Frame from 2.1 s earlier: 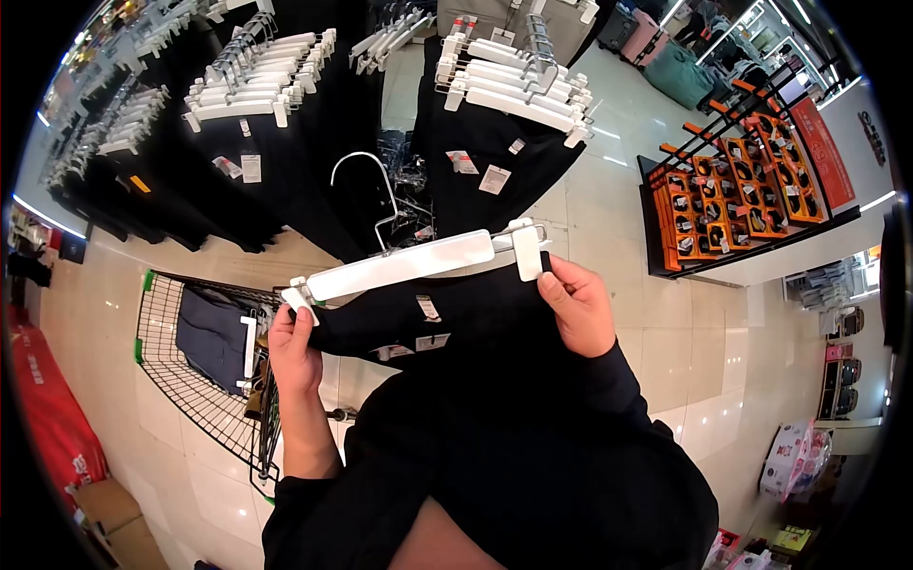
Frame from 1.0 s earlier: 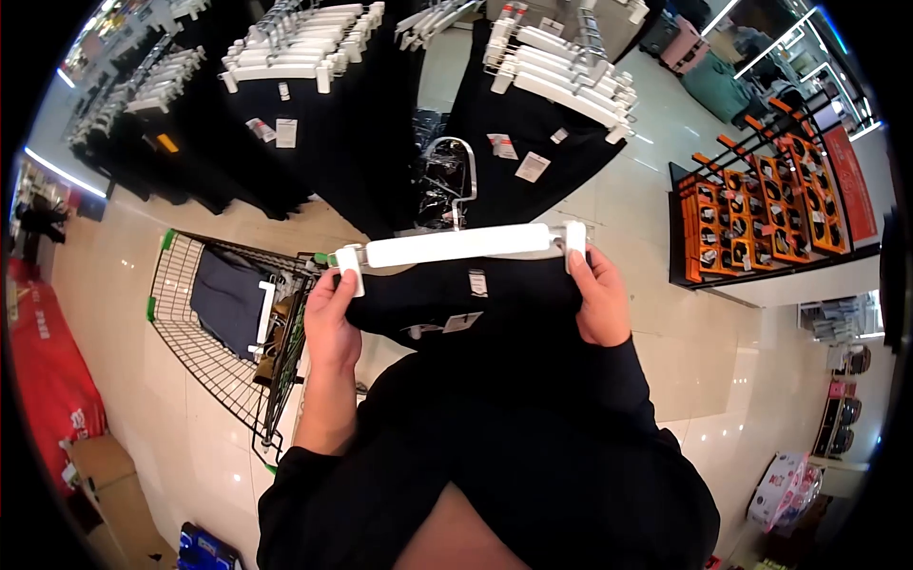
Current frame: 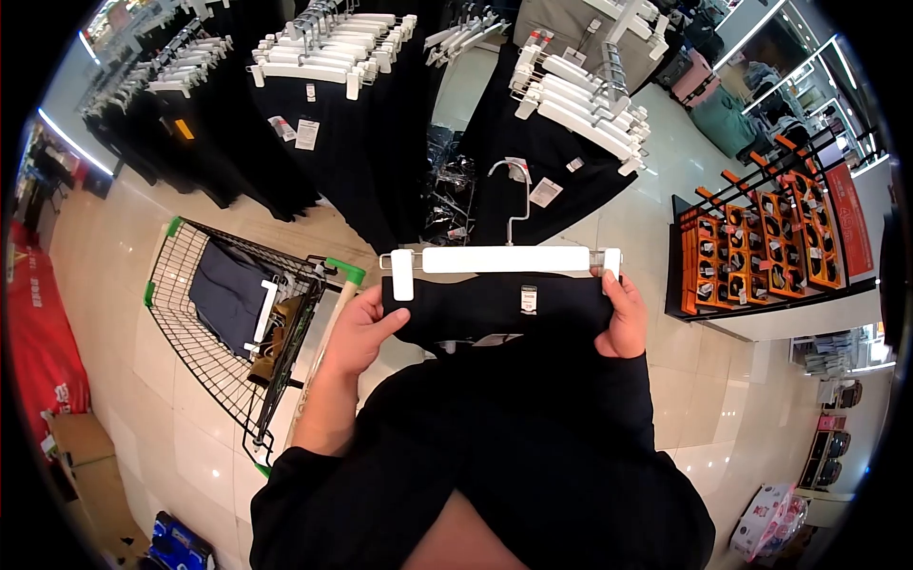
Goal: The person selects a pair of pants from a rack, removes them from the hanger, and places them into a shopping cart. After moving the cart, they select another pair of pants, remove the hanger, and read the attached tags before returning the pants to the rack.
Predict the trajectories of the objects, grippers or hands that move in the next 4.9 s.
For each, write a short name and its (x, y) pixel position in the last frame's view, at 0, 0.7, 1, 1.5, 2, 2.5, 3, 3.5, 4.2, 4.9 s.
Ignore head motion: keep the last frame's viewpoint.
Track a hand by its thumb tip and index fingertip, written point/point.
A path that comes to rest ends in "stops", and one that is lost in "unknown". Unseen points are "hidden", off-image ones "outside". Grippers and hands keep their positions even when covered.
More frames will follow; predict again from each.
black pants on white clip hanger: (499, 302) (486, 303) (486, 302) (486, 297) (486, 343) (491, 345) (489, 353) (492, 357) (494, 352) (488, 319)
left hand: (409, 312)/(413, 284) (376, 295)/(389, 281) (368, 288)/(382, 277) (371, 288)/(362, 275) (492, 331)/(492, 305) (484, 338)/(480, 305) (482, 348)/(481, 314) (486, 348)/(481, 319) (487, 338)/(488, 306) (329, 249)/(335, 231)
right hand: (609, 275)/(595, 270) (613, 269)/(582, 265) (605, 273)/(578, 269) (587, 287)/(576, 279) (508, 331)/(509, 305) (512, 331)/(517, 314) (510, 335)/(515, 323) unknown

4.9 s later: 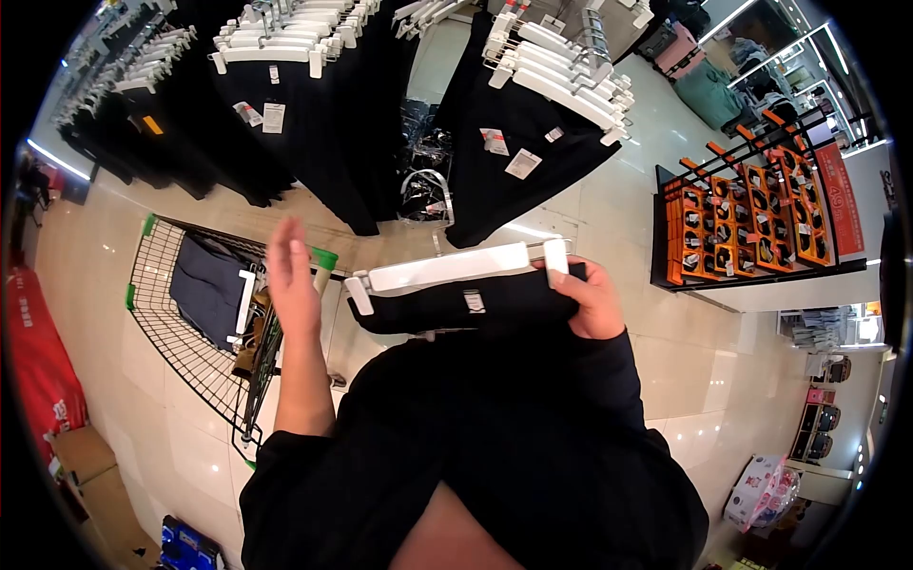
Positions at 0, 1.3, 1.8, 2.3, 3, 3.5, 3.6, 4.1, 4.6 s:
black pants on white clip hanger: (464, 302) (529, 267) (543, 258) (532, 208) (519, 205) (510, 209) (514, 210) (523, 203) (521, 202)
left hand: (292, 239)/(299, 218) (472, 211)/(471, 204) (520, 202)/(509, 186) (497, 199)/(494, 191) (488, 220)/(491, 219) (469, 227)/(476, 223) (469, 228)/(474, 224) (499, 292)/(496, 308) (537, 317)/(543, 317)
right hand: (556, 277)/(543, 264) (643, 245)/(627, 242) (654, 235)/(642, 233) (655, 171)/(642, 169) (621, 181)/(608, 173) (567, 264)/(563, 269) (566, 276)/(560, 286) (556, 294)/(545, 296) (549, 306)/(554, 289)

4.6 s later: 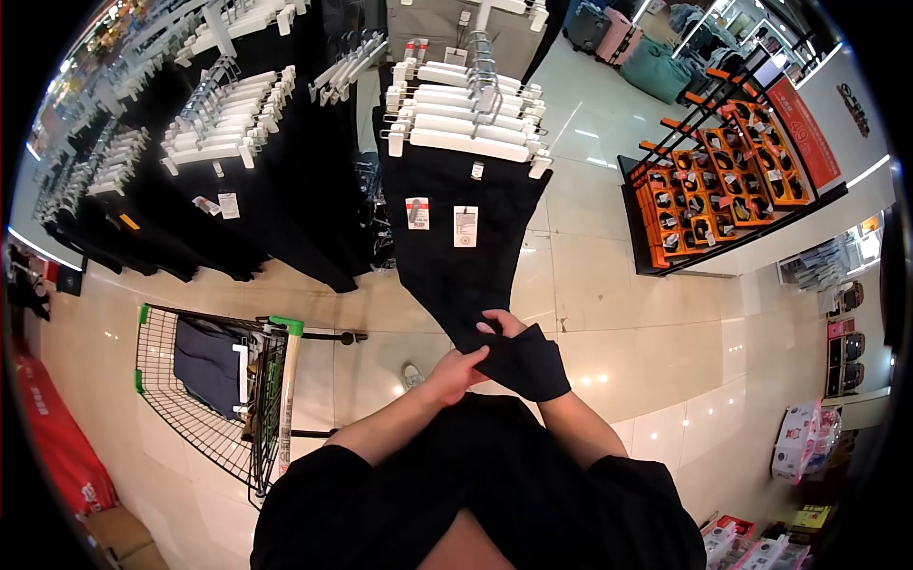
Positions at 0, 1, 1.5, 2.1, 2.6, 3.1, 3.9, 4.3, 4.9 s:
black pants on white clip hanger: (464, 235) (452, 228) (437, 195) (437, 195) (437, 195) (437, 195) hidden hidden hidden
wire shopping cart with green corners: (218, 392) (218, 392) (223, 386) (219, 389) (195, 375) (167, 374) (157, 413) (160, 417) (159, 405)
folded gray-blue pants on white hanger: (208, 365) (208, 365) (208, 365) (208, 365) (208, 365) (208, 365) (208, 365) (208, 365) (170, 371)
left hand: (486, 345)/(496, 343) (450, 415)/(443, 404) (297, 472)/(273, 470) (288, 469)/(287, 478) (240, 431)/(247, 447) (189, 432)/(193, 441) (180, 486)/(187, 495) (185, 513)/(189, 517) (182, 513)/(191, 528)
right hand: (487, 334)/(493, 316) (504, 342)/(501, 344) (435, 329)/(432, 329) (296, 398)/(278, 380) (241, 371)/(228, 351) (194, 373)/(182, 354) (142, 386)/(144, 382) (118, 366)/(119, 362) (151, 335)/(154, 325)

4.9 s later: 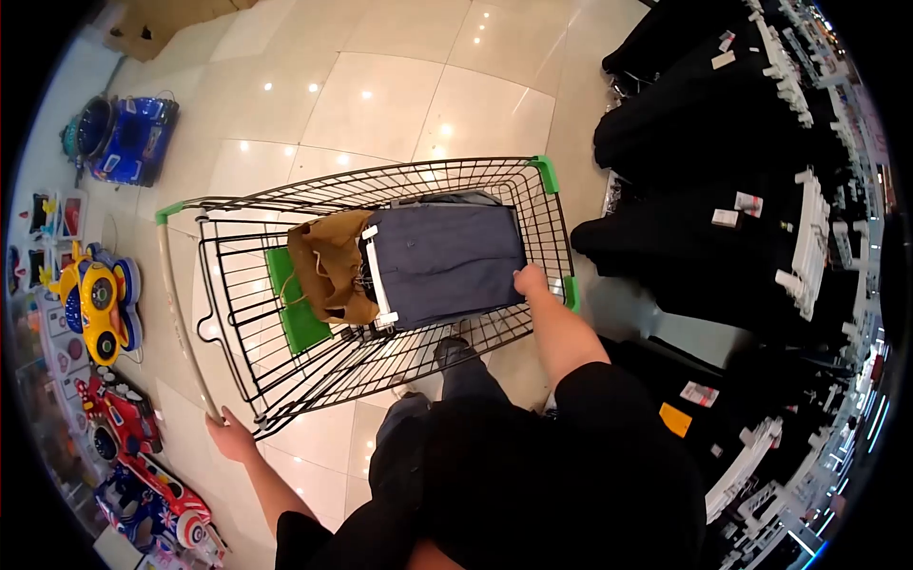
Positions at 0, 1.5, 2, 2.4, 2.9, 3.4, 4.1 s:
wire shopping cart with green corners: (385, 285) (382, 295) (380, 293) (385, 294) (382, 295) (361, 306) (351, 334)
folded gray-blue pants on white hanger: (447, 262) (451, 265) (453, 264) (454, 264) (452, 267) (469, 273) (469, 273)
left hand: (221, 410)/(206, 415) (223, 415)/(207, 418) (223, 412)/(208, 415) (222, 412)/(206, 414) (224, 410)/(208, 411) (219, 396)/(221, 389) (236, 417)/(236, 420)
right hand: (509, 273)/(525, 272) (512, 230)/(520, 239) (510, 264)/(527, 269) (465, 291)/(466, 275) (459, 325)/(468, 312) (443, 377)/(449, 366) (434, 527)/(441, 519)

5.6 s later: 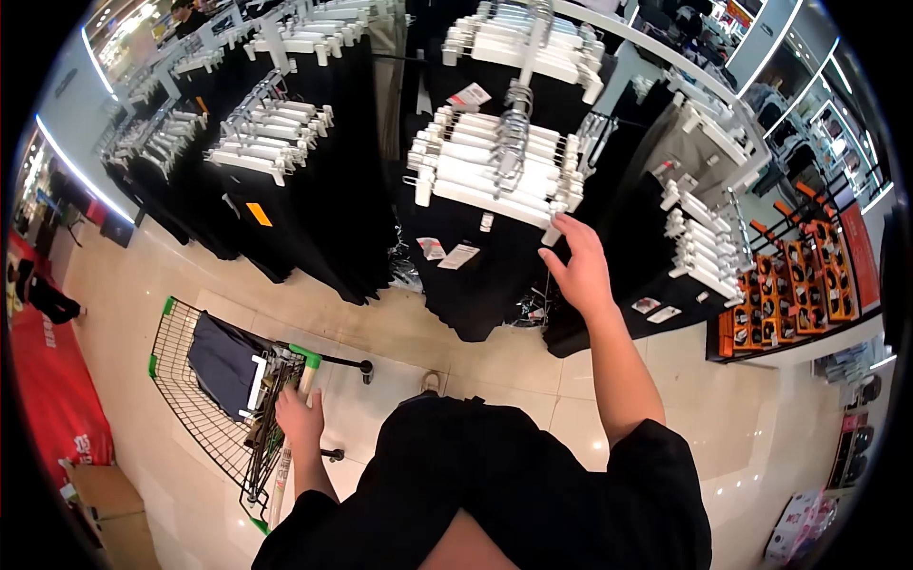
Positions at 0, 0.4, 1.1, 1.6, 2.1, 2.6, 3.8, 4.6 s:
dark navy pants on white clip hanger: (474, 259) (481, 261) (491, 265) (491, 288) (479, 334) (517, 394) (504, 383) (466, 387)
wire shopping cart with green corners: (228, 396) (224, 385) (207, 372) stops
left hand: (318, 390)/(295, 385) (309, 359)/(297, 368) (272, 348)/(260, 351) (365, 282)/(351, 249) (435, 275)/(429, 260) (465, 439)/(462, 427) (448, 486)/(449, 479) (488, 422)/(495, 410)
right hand: (548, 253)/(557, 222) (521, 227)/(532, 211) (523, 214)/(531, 208) (507, 263)/(522, 258) (488, 377)/(497, 365) (594, 414)/(578, 409) (519, 463)/(505, 423) (510, 447)/(518, 429)

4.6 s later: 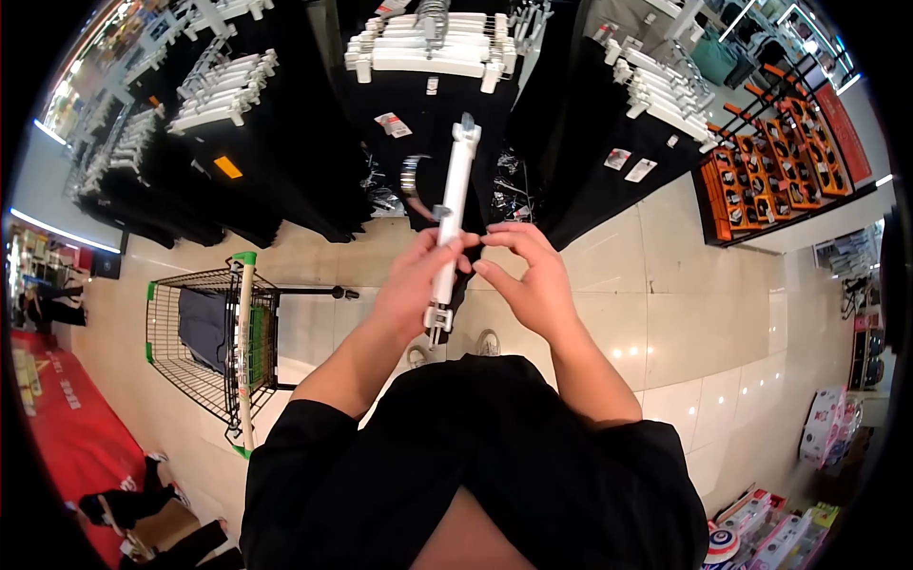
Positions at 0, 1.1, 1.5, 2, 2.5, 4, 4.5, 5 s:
dark navy pants on white clip hanger: (454, 271) (395, 278) (341, 330) (410, 302) (447, 311) (443, 320) (458, 317) (468, 306)
left hand: (454, 241)/(462, 235) (179, 293)/(267, 151) (97, 382)/(117, 307) (145, 357)/(174, 303) (182, 316)/(207, 278) (448, 316)/(446, 276) (413, 322)/(400, 284) (447, 338)/(438, 333)
right hand: (486, 270)/(490, 250) (448, 312)/(444, 286) (471, 277)/(472, 253) unknown

